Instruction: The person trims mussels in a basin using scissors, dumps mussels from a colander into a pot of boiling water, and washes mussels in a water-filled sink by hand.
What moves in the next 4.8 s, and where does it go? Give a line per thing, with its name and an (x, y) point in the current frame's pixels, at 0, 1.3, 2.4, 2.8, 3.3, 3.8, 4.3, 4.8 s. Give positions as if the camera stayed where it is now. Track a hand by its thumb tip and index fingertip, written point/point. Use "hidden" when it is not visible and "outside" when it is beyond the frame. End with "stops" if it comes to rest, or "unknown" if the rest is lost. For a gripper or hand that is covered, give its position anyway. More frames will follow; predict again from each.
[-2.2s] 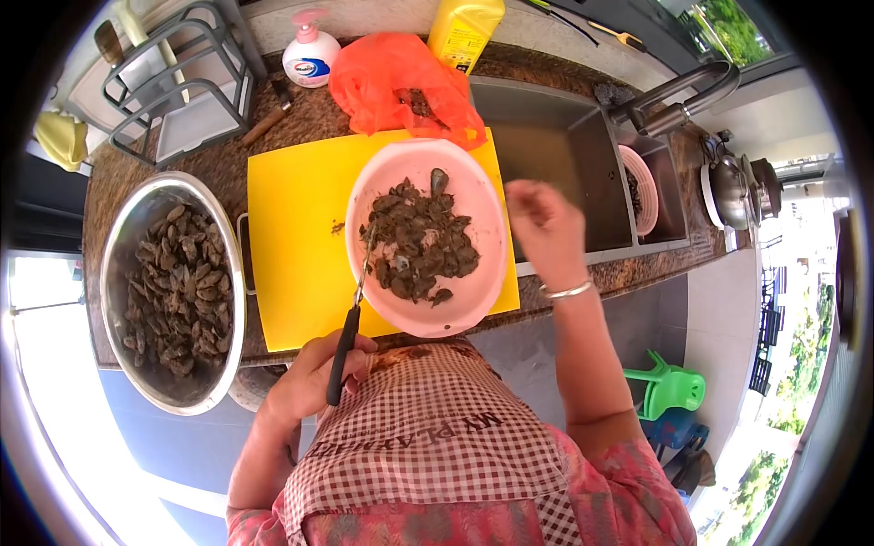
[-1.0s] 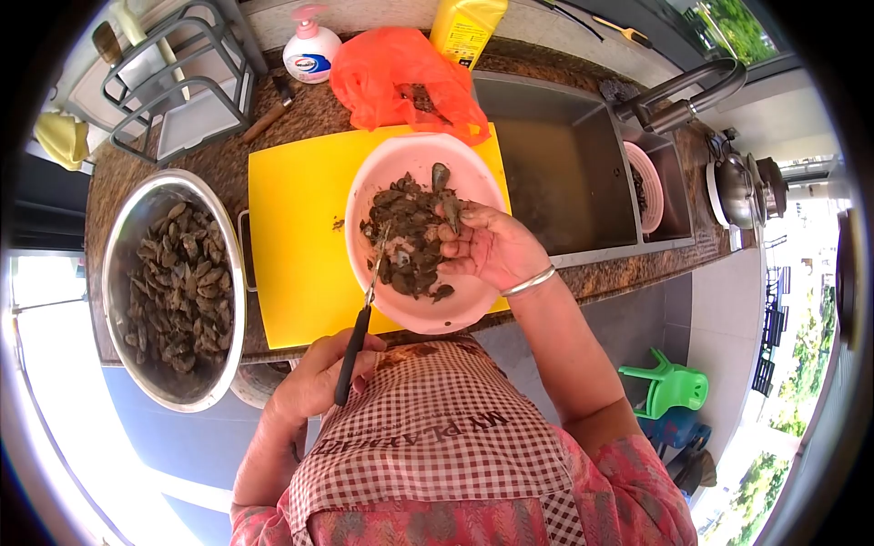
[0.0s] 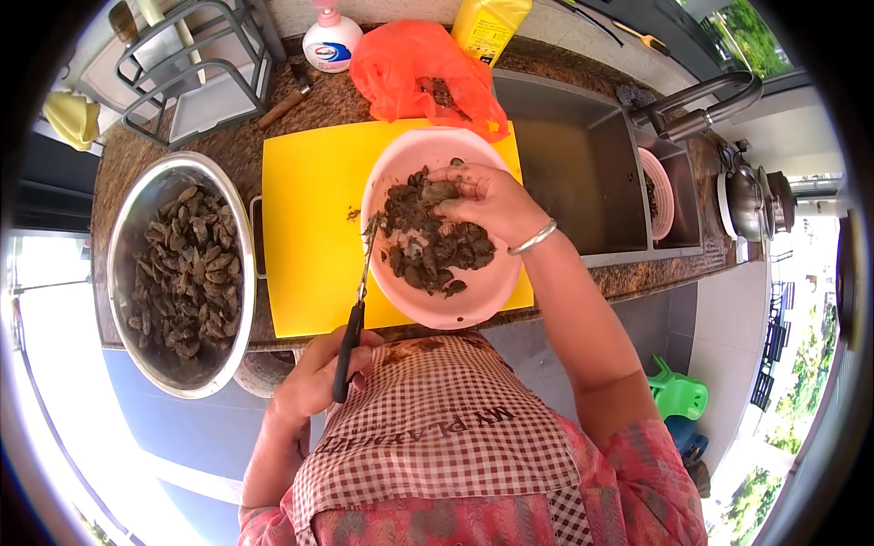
black-handled kitchen scissors: (359, 303) (361, 294) (289, 344) (282, 345) (277, 342) (277, 347) (265, 360) (207, 405)
handful of muddy mussels: hidden hidden hidden hidden (464, 223) (452, 237) (412, 233) (181, 277)
left hand: (367, 349)/(376, 345) (352, 346)/(326, 319) (286, 391)/(259, 365) (278, 390)/(252, 364) (271, 390)/(248, 366) (272, 396)/(250, 370) (265, 403)/(245, 384) (228, 447)/(212, 433)
right hand: (442, 207)/(428, 184) (465, 216)/(465, 207) (424, 268)/(426, 255) (436, 258)/(441, 234) (494, 216)/(452, 211) (488, 231)/(447, 221) (421, 254)/(423, 224) (205, 280)/(182, 282)

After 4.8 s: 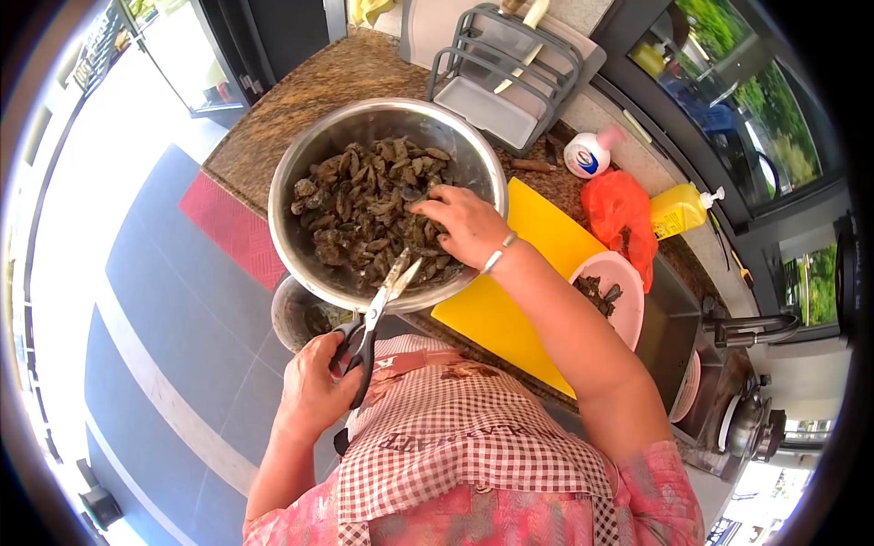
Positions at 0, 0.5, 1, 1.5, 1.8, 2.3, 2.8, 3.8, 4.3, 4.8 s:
black-handled kitchen scissors: (371, 317) (345, 308) (476, 312) (569, 350) (564, 345) (600, 357) (612, 359) (588, 333) (604, 350) (593, 348)
handful of muddy mussels: (426, 207) (461, 206) (636, 335) (634, 333) (621, 333) hidden hidden hidden hidden hidden
left hand: (356, 367)/(342, 343) (339, 356)/(323, 345) (459, 354)/(444, 330) (550, 378)/(530, 366) (547, 375)/(526, 364) (591, 375)/(578, 396) (601, 368)/(595, 391) (583, 353)/(577, 377) (584, 353)/(575, 389) (581, 352)/(588, 375)
right hand: (444, 230)/(425, 211) (469, 187)/(458, 180) (653, 319)/(642, 310) (626, 333)/(635, 313) (617, 337)/(626, 323) (622, 344)/(620, 338) (627, 342)/(625, 338) (627, 353)/(628, 345) (631, 331)/(625, 327) (610, 338)/(611, 330)

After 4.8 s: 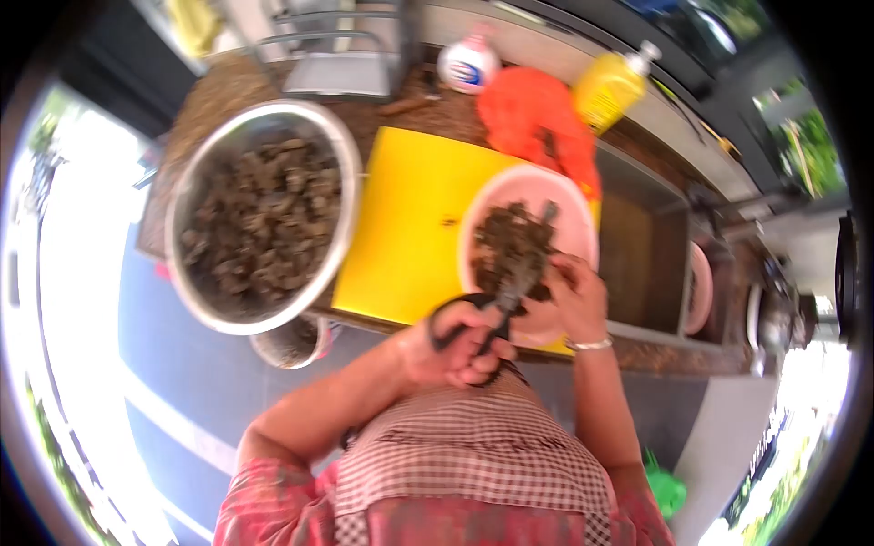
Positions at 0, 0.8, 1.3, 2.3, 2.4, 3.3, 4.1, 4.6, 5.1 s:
black-handled kitchen scissors: (500, 303) (509, 308) (522, 307) (517, 305) (519, 303) (453, 294) (459, 284) (435, 281) (423, 295)
left hand: (480, 313)/(503, 339) (504, 320)/(520, 358) (512, 325)/(522, 362) (512, 337)/(511, 362) (514, 336)/(514, 360) (445, 337)/(456, 356) (447, 329)/(432, 324) (413, 327)/(400, 313) (409, 337)/(421, 340)
right hand: (550, 273)/(551, 262) (552, 267)/(557, 263) (558, 267)/(560, 263) (555, 262)/(554, 259) (557, 256)/(552, 255) (592, 255)/(604, 244) (536, 274)/(536, 257) (512, 237)/(510, 211) (529, 251)/(529, 243)

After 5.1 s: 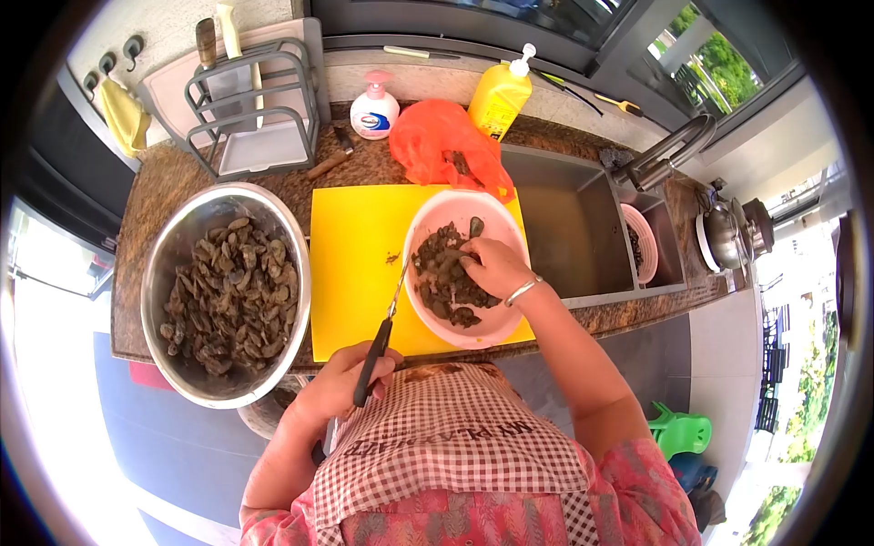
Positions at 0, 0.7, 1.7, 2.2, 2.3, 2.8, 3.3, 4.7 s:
black-handled kitchen scissors: (386, 322) (433, 308) (439, 322) (457, 319) (457, 318) (452, 310) (442, 313) (440, 323)
muddy mussel: (464, 258) (474, 271) (475, 285) (501, 281) (505, 280) (494, 268) (559, 230) hidden
left hand: (386, 360)/(398, 362) (428, 344)/(404, 351) (432, 355)/(428, 371) (456, 352)/(439, 374) (454, 353)/(437, 370) (454, 338)/(458, 362) (441, 348)/(447, 362) (431, 357)/(434, 374)
right hand: (467, 260)/(465, 254) (463, 275)/(465, 267) (479, 293)/(488, 283) (500, 291)/(505, 273) (501, 288)/(506, 270) (504, 270)/(502, 261) (560, 235)/(563, 225) (489, 279)/(489, 275)

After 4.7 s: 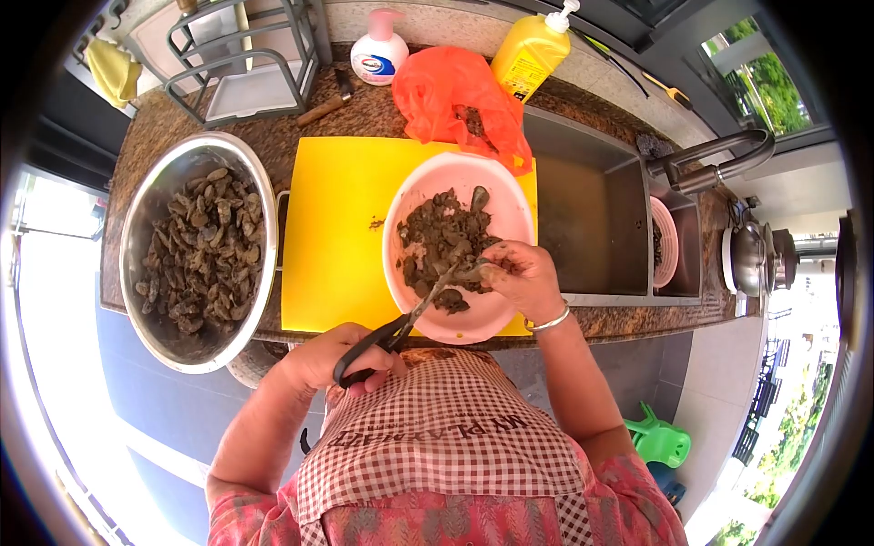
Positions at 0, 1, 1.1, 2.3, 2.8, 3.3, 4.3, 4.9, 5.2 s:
left hand: (392, 359)/(396, 376) (383, 371)/(384, 366) (383, 368)/(383, 362) (417, 366)/(421, 358) (397, 371)/(393, 362) (394, 355)/(373, 346) (397, 360)/(395, 373) (390, 368)/(393, 383) (391, 369)/(366, 361)
right hand: (481, 270)/(482, 264) (474, 284)/(475, 265) (474, 287)/(475, 267) (486, 270)/(477, 258) (483, 270)/(479, 257) (456, 283)/(463, 266) (457, 279)/(452, 272) (478, 284)/(473, 272) (482, 288)/(484, 277)

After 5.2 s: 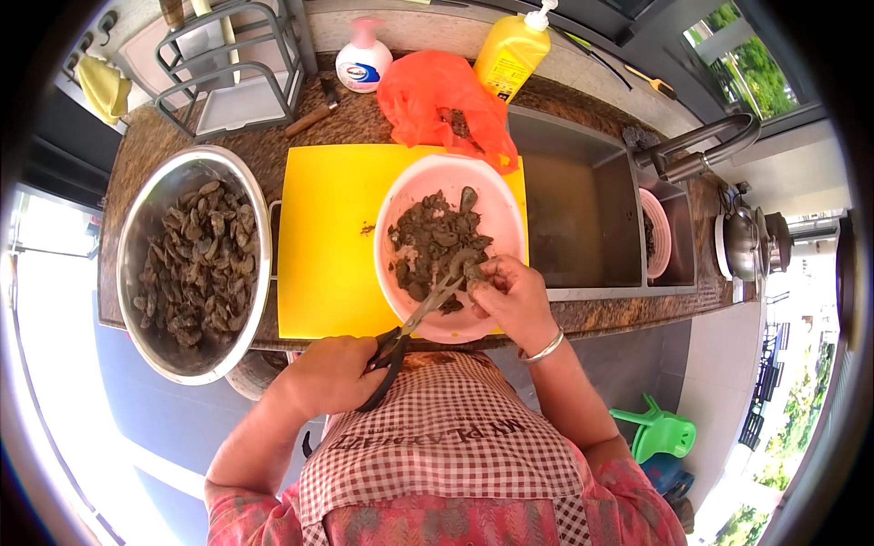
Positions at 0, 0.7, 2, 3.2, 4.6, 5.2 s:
black-handled kitchen scissors: (406, 330) (410, 327) (378, 326) (396, 318) (375, 320) (387, 316)
muddy mussel: (471, 273) (463, 288) (448, 257) (458, 268) (437, 222) (450, 232)
left hand: (388, 371)/(363, 364) (397, 361)/(379, 364) (367, 371)/(373, 387) (385, 363)/(384, 370) (362, 370)/(372, 370) (374, 365)/(374, 361)
right hand: (473, 286)/(475, 276) (460, 296)/(462, 291) (460, 256)/(451, 239) (455, 265)/(449, 257) (445, 225)/(446, 216) (456, 241)/(456, 234)

